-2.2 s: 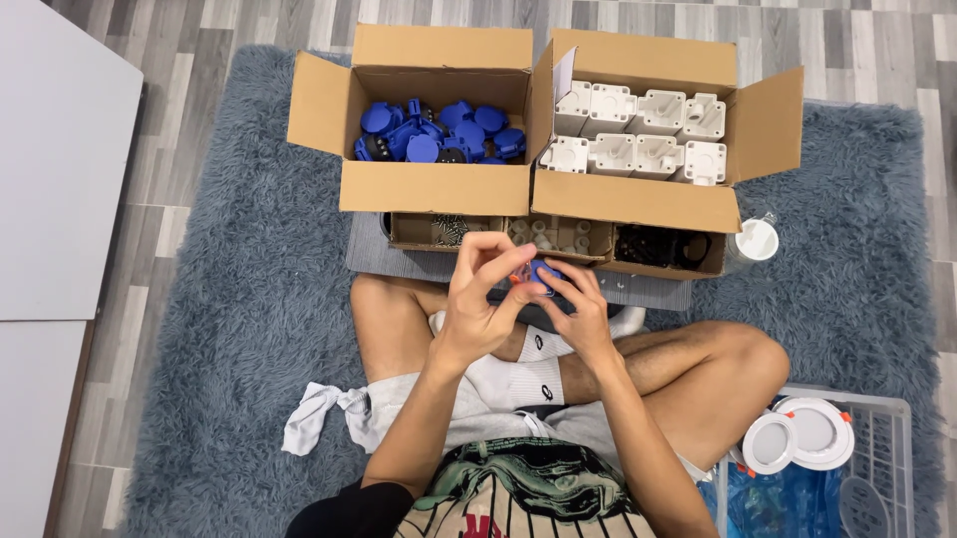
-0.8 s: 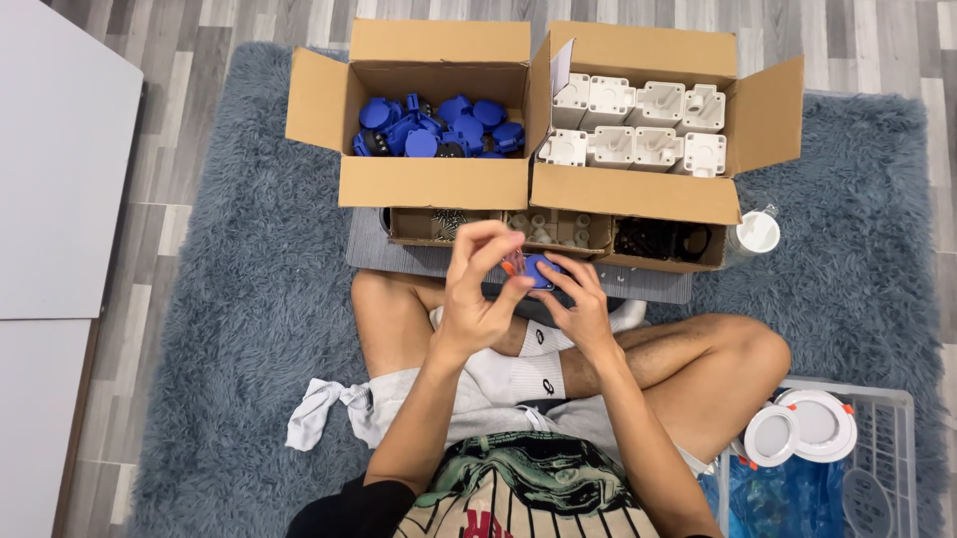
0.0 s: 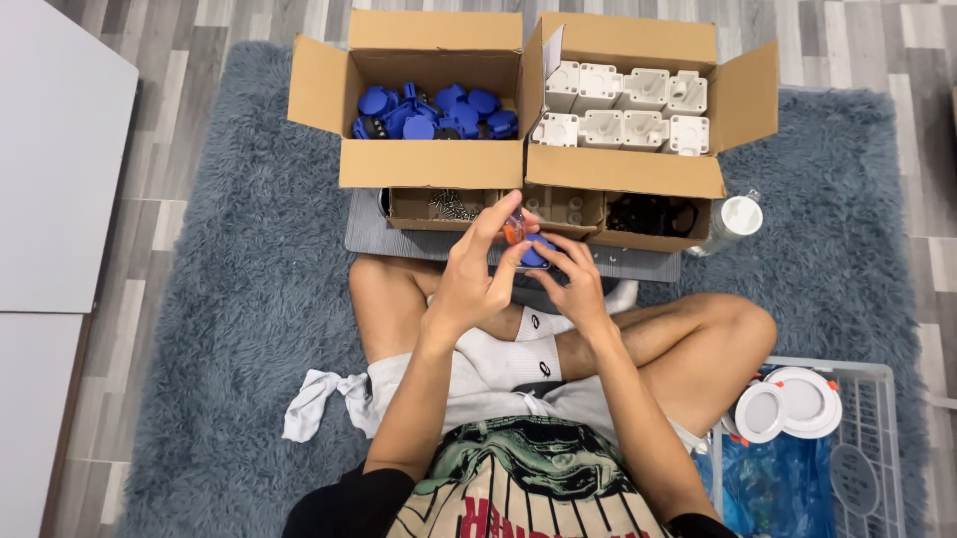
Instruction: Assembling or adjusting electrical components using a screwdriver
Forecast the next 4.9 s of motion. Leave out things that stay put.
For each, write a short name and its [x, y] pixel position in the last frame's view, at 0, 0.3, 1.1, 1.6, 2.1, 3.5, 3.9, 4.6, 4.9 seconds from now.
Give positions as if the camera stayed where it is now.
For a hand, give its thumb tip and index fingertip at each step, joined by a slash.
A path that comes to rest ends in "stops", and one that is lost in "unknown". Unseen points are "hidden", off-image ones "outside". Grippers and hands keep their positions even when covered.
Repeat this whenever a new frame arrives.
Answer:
orange-handled screwdriver: [514, 230] [503, 261] hidden hidden [460, 355] stops
assembled blue and white socket: [537, 251] [539, 244] [552, 258] [540, 301] [535, 344] [542, 343] [541, 341] [540, 342] [549, 340]
left hand: [525, 239]/[517, 189] [522, 276]/[493, 218] [540, 422]/[538, 417] [530, 367]/[530, 360] [510, 322]/[534, 315] [544, 359]/[542, 313] [547, 376]/[544, 315] [538, 356]/[539, 313] [542, 375]/[541, 322]
right hand: [529, 270]/[533, 242] [533, 264]/[539, 236] [546, 274]/[564, 248] [535, 324]/[557, 287] [534, 370]/[552, 314] [540, 363]/[548, 322] [542, 350]/[549, 313] [538, 371]/[559, 304] [550, 350]/[558, 308]

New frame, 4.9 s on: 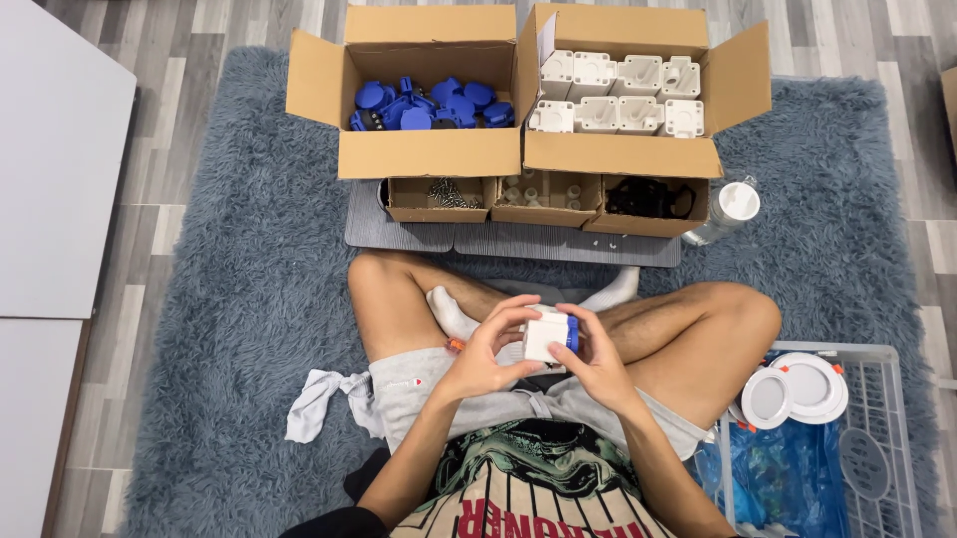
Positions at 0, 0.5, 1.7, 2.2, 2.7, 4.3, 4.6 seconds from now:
assembled blue and white socket: [550, 336] [543, 346] [549, 339] [566, 343] [565, 344] hidden [914, 421]
left hand: [544, 370]/[542, 317] [530, 338]/[542, 314] [551, 372]/[544, 325] [548, 465]/[571, 439] outside [126, 424]/[134, 432] [147, 365]/[159, 395]
right hand: [552, 347]/[558, 306] [538, 370]/[546, 325] [556, 347]/[549, 305] [564, 347]/[562, 316] [560, 348]/[559, 317] [910, 455]/[922, 461] [888, 416]/[951, 416]

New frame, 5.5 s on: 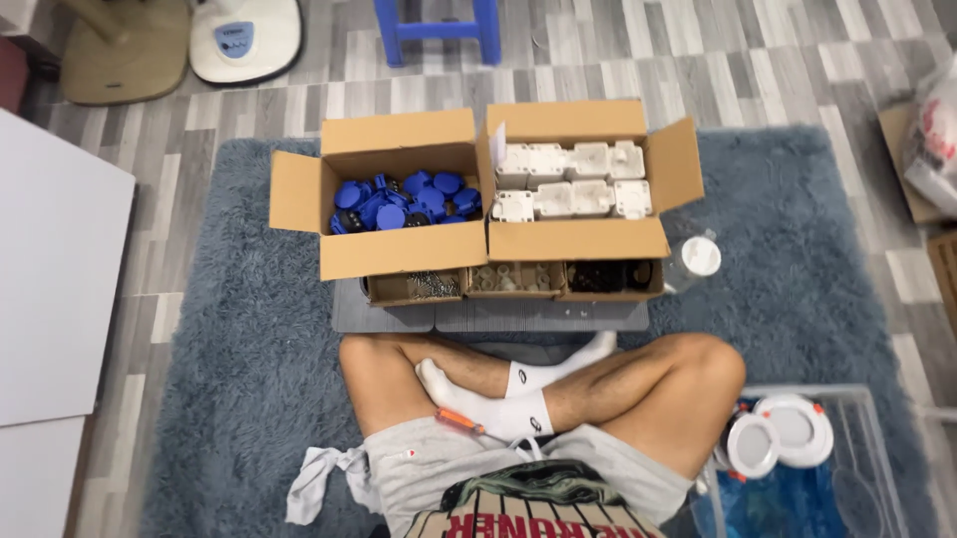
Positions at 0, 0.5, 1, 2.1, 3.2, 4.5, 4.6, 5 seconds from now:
assembled blue and white socket: [953, 474] outside outside outside hidden hidden hidden hidden
blue socket cover with black core: [465, 200] [465, 200] [465, 200] [465, 200] [452, 206] [443, 324] [455, 332] [484, 332]
left hand: [116, 465]/[125, 480] [292, 368]/[286, 400] [520, 395]/[505, 395] [510, 394]/[500, 391] [451, 223]/[452, 194] [479, 362]/[462, 307] [490, 366]/[476, 315] [502, 359]/[497, 316]

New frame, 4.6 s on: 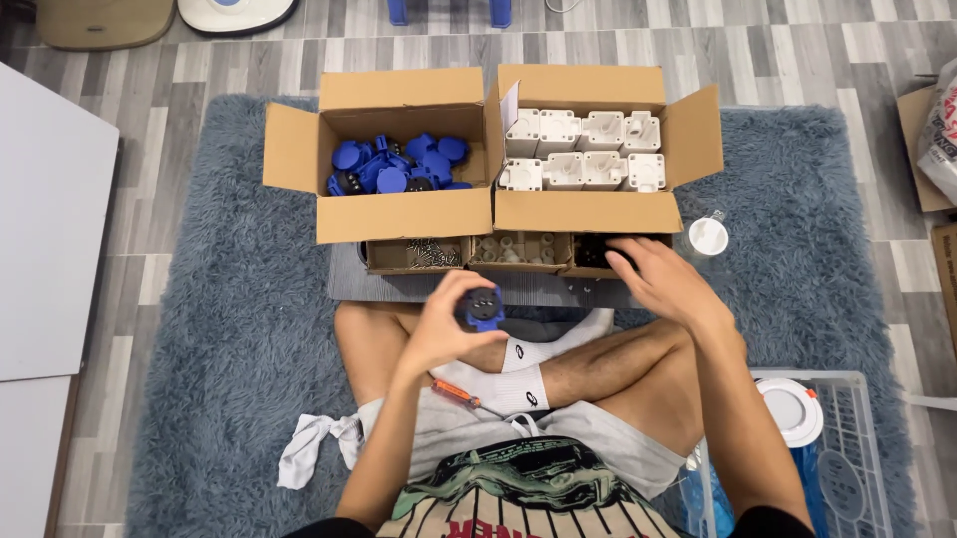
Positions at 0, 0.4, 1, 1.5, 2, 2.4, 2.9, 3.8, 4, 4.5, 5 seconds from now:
blue socket cover with black core: [481, 308] [505, 306] [505, 301] [506, 299] [507, 300] [506, 298] [508, 286] [508, 286] [508, 286] [510, 296] [512, 298]
black rubber gasket: hidden hidden hidden hidden [622, 238] [619, 273] [534, 322] [522, 331] [519, 316] stops
left hand: [507, 340]/[494, 286] [515, 331]/[511, 286] [519, 324]/[505, 284] [521, 323]/[506, 284] [521, 324]/[506, 284] [520, 325]/[498, 288] [522, 330]/[517, 311] [507, 328]/[509, 327] stops
right hand: [614, 253]/[611, 248] [586, 240]/[600, 249] [596, 249]/[620, 241] [617, 239]/[622, 234] [627, 239]/[629, 235] [620, 275]/[617, 269] [556, 328]/[557, 319] [534, 329]/[534, 324] [533, 320]/[531, 318] stops

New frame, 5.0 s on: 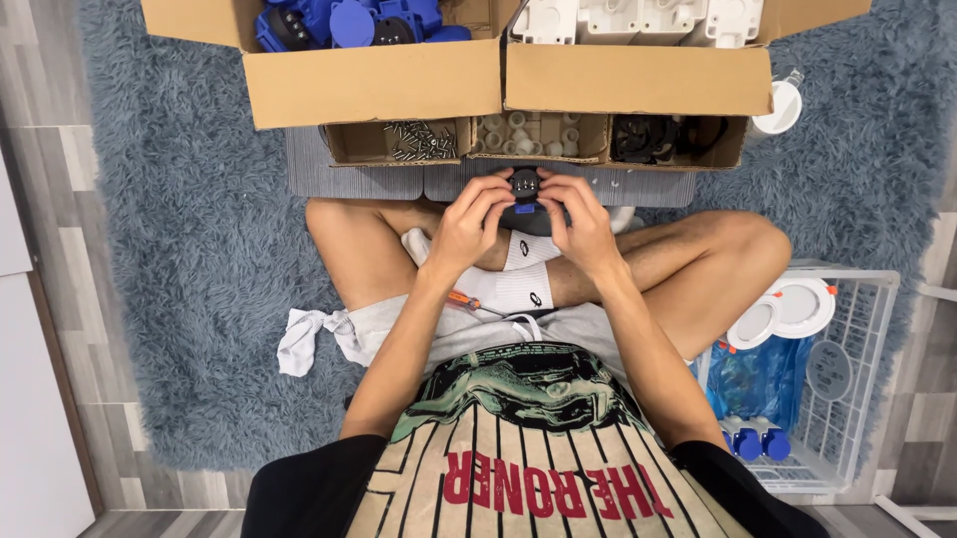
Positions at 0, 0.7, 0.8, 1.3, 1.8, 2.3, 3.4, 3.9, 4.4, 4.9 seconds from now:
blue socket cover with black core: [525, 188] [526, 185] [526, 187] [523, 183] [523, 186] [522, 190] [546, 258] [543, 249] [514, 272] [473, 256]
black rubber gasket: [525, 184] [525, 188] [526, 190] [522, 185] [521, 182] [522, 175] [540, 224] hidden hidden hidden
white socket housing: [546, 21] [546, 21] [546, 21] [546, 21] [546, 21] outside [599, 257] [589, 256] [551, 276] [506, 255]
left hand: [509, 195]/[514, 198] [511, 200]/[512, 202] [515, 205]/[514, 204] [534, 202]/[508, 160] [527, 208]/[509, 156] [527, 203]/[505, 147] [546, 260]/[522, 201] [550, 250]/[525, 187] [519, 247]/[514, 208] [488, 229]/[488, 180]
right hand: [539, 193]/[537, 193] [543, 195]/[540, 196] [543, 194]/[540, 194] [541, 193]/[539, 191] [578, 18]/outside outside [551, 240]/[571, 197] [541, 228]/[554, 199] [514, 253]/[521, 212] [503, 305]/[489, 180]

